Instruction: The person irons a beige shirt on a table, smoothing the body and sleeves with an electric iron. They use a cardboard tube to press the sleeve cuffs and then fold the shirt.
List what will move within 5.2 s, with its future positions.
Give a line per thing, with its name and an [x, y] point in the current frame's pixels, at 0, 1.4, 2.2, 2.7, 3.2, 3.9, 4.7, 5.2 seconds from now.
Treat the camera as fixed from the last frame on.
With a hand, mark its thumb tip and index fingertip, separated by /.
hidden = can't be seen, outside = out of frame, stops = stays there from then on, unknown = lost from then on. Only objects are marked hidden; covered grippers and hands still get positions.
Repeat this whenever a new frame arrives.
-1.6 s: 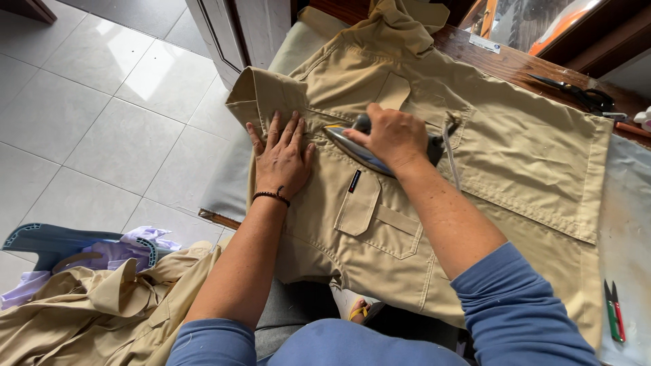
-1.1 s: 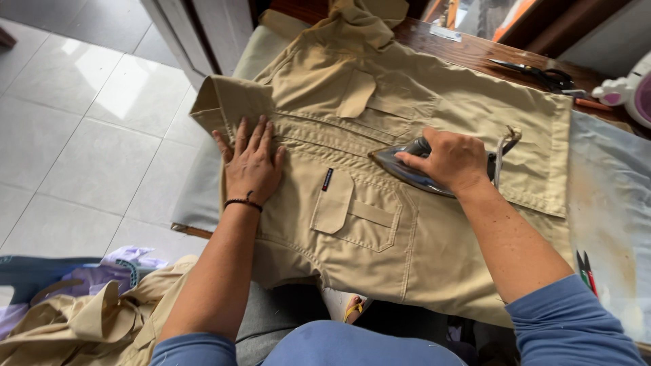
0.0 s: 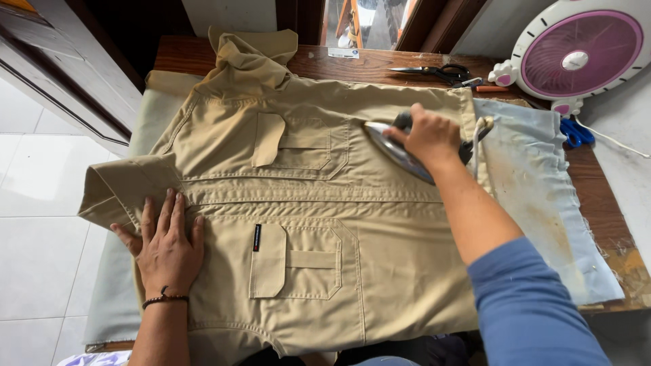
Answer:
grey electric iron: [412, 148] [455, 129] [455, 133] [454, 133] [457, 130] [456, 130] [341, 152] [338, 154]
left hand: [198, 220]/[180, 196] [346, 103]/[341, 99] [271, 194]/[277, 187] [279, 100]/[284, 99] [293, 80]/[289, 81] [242, 39]/[249, 49] [260, 178]/[253, 165] [266, 148]/[262, 146]
right hand: [382, 132]/[420, 125] [440, 104]/[470, 102] [439, 105]/[470, 102] [436, 104]/[471, 103] [439, 105]/[471, 105] [440, 105]/[470, 105] [306, 147]/[330, 131] [307, 146]/[331, 131]

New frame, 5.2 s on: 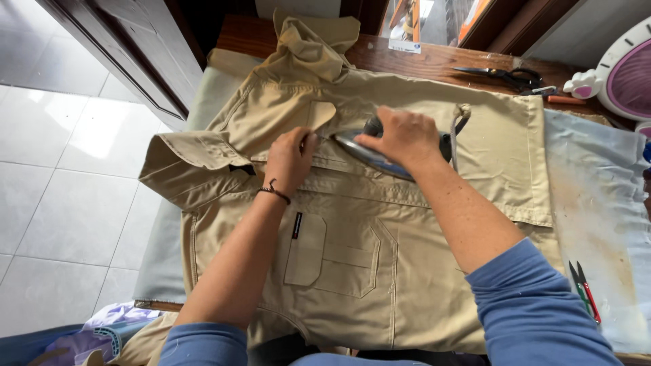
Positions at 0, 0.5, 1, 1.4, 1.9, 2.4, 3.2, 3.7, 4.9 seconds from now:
grey electric iron: [389, 153] [378, 146] [338, 140] [337, 134] [288, 116] [266, 121] [338, 160] [326, 164] [497, 184]
left hand: [316, 138]/[311, 136] [331, 182]/[321, 153] [266, 103]/[268, 97] [250, 79]/[244, 75] [238, 127]/[212, 100] [215, 148]/[180, 129] [213, 149]/[171, 121] [235, 176]/[219, 144] [226, 176]/[217, 150]
right hand: [358, 141]/[385, 128] [351, 127]/[383, 117] [304, 133]/[331, 115] [306, 129]/[333, 112] [257, 115]/[281, 95] [230, 116]/[254, 94] [310, 159]/[336, 137] [296, 162]/[323, 141] [469, 154]/[507, 154]

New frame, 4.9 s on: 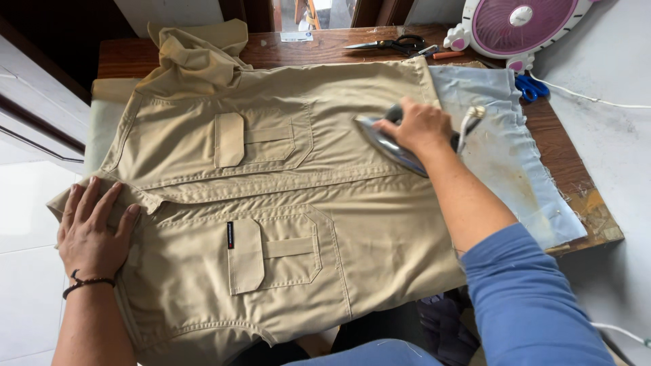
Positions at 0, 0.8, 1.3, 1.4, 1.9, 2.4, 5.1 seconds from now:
grey electric iron: [402, 143] [407, 90] [366, 155] [366, 164] [381, 171] [342, 180] [536, 171]
beige long-sleeved shirt: [283, 185] [283, 185] [283, 185] [283, 185] [283, 185] [283, 185] [131, 341]
left hand: [135, 208]/[119, 185] [135, 211]/[118, 189] [119, 206]/[116, 188] [118, 207]/[116, 188] [119, 209]/[118, 188] [117, 206]/[116, 189] outside
right hand: [371, 123]/[403, 115] [382, 67]/[416, 59] [327, 149]/[357, 137] [332, 168]/[361, 148] [348, 174]/[373, 155] [297, 181]/[316, 154] [481, 188]/[476, 186]

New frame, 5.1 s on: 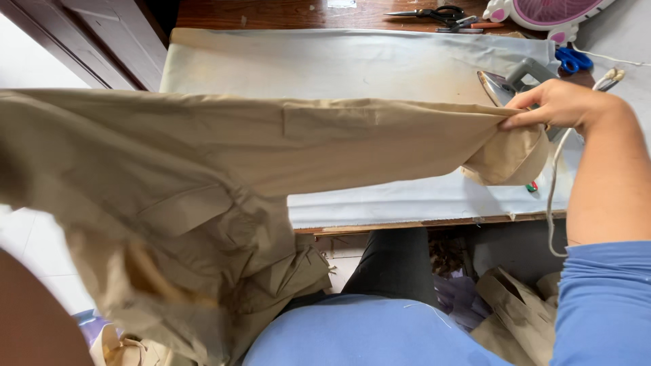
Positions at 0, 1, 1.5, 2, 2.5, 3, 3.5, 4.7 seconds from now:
beige long-sleeved shirt: [193, 193] [252, 191] [257, 181] [271, 171] [236, 187] [237, 185] [257, 178] [256, 172]
left hand: [29, 106]/[17, 81] [237, 136]/[234, 122] [213, 118]/[213, 114] [356, 98]/[360, 82] [397, 164]/[390, 124] [397, 164]/[388, 125] [411, 144]/[410, 111] [420, 192]/[441, 105]
right hand: [503, 126]/[499, 128] [528, 116]/[532, 132] [552, 124]/[555, 107] [543, 83]/[558, 54] [401, 150]/[405, 137] [392, 147]/[395, 151] [521, 131]/[515, 143] [416, 206]/[443, 157]

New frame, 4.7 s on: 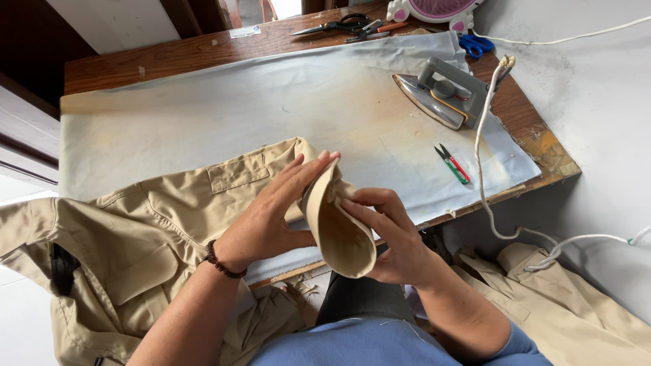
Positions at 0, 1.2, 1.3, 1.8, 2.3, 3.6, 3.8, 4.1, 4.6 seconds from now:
grey electric iron: [442, 95] [442, 95] [442, 95] [442, 95] [442, 95] [442, 95] [442, 95] [442, 95] [479, 33]
beige long-sleeved shirt: [163, 259] [166, 258] [166, 259] [166, 258] [174, 243] [187, 242] stops
red and green thread snips: [453, 165] [453, 165] [453, 165] [453, 165] [453, 165] [461, 155] [462, 154] [472, 153] [490, 152]
left hand: [338, 242]/[330, 155] [349, 225]/[356, 209] [351, 224]/[359, 211] [384, 157]/[383, 130] [387, 169]/[387, 132] [420, 173]/[418, 140] [422, 174]/[421, 141] [422, 172]/[426, 143] [421, 173]/[426, 145]
right hand: [337, 258]/[349, 204] [385, 215]/[369, 204] [389, 208]/[375, 202] [384, 145]/[403, 123] [426, 99]/[445, 89] [448, 151]/[450, 157] [462, 172]/[461, 174] [467, 102]/[470, 92] [464, 49]/[478, 34]

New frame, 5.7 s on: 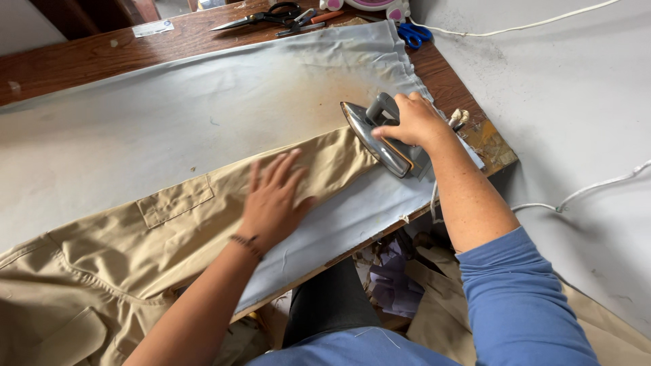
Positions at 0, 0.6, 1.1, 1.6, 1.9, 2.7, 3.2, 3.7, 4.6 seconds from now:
grey electric iron: [384, 137] [373, 142] [341, 154] [339, 149] [343, 154] [347, 155] [340, 157] [294, 188] [250, 227]
beige long-sleeved shirt: [112, 300] [97, 304] [93, 316] stops
left hand: [314, 201]/[308, 171] [202, 246]/[177, 212] [202, 245]/[176, 212] [201, 245]/[177, 212] [201, 245]/[177, 211] [201, 247]/[179, 210] [202, 245]/[179, 208] [201, 244]/[175, 210] [209, 305]/[176, 274]
right hand: [373, 136]/[399, 111] [362, 129]/[386, 113] [320, 115]/[348, 119] [324, 112]/[353, 118] [324, 123]/[351, 129] [342, 102]/[340, 77] [327, 141]/[344, 119] [270, 177]/[302, 161] [235, 227]/[262, 193]

